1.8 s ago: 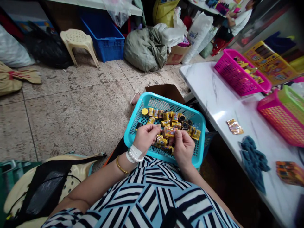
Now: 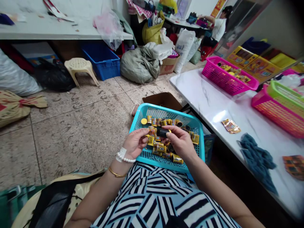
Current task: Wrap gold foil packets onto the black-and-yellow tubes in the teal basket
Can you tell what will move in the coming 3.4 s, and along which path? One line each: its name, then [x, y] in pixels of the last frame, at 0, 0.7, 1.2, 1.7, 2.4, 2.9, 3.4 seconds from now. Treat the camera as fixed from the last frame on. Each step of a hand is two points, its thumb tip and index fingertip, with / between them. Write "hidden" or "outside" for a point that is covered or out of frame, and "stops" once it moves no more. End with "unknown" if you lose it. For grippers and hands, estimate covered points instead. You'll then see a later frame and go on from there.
gold foil packet: [152, 130] [156, 134] [157, 138] [156, 140] [159, 137] [160, 140] [157, 142]
black tube with yellow cap: [163, 132] [163, 135] [162, 138] [157, 140] [160, 137] [161, 140] [157, 143]
left hand: [151, 131]/[150, 131] [154, 130]/[153, 133] [159, 137]/[159, 136] [158, 132]/[159, 137] [162, 137]/[162, 134] [160, 136]/[158, 141] [159, 133]/[157, 142]
right hand: [166, 134]/[163, 128] [162, 138]/[162, 131] [164, 143]/[164, 130] [161, 143]/[161, 136] [163, 140]/[163, 135] [162, 140]/[160, 136] [161, 143]/[160, 140]

